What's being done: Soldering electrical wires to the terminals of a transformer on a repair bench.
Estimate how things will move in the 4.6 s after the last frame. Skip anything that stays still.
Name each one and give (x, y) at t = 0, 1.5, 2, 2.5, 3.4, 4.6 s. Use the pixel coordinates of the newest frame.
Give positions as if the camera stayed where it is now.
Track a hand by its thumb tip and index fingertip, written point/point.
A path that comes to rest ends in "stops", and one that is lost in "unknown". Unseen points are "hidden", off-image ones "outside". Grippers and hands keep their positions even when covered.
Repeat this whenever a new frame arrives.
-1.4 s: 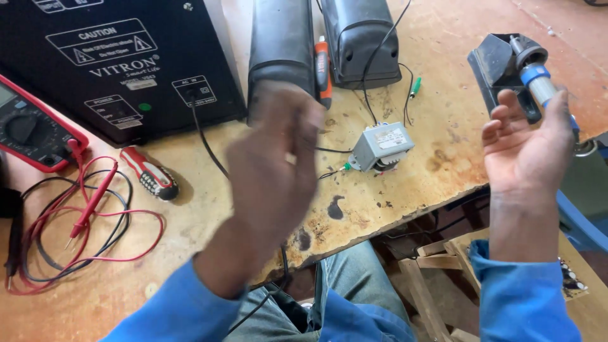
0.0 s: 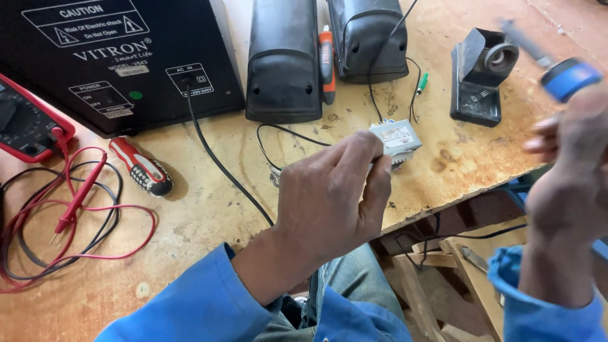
blue and grey soldering iron: (578, 85) (420, 242) (411, 236) (410, 235) (410, 233) (400, 243)
left hand: (384, 159)/(374, 169) (326, 179)/(314, 190) (324, 180)/(314, 188) (325, 179)/(315, 186) stops
right hand: (589, 107)/(554, 119) (405, 245)/(414, 211) (396, 240)/(406, 205) (395, 237)/(405, 205) (399, 233)/(410, 204) (390, 244)/(400, 216)

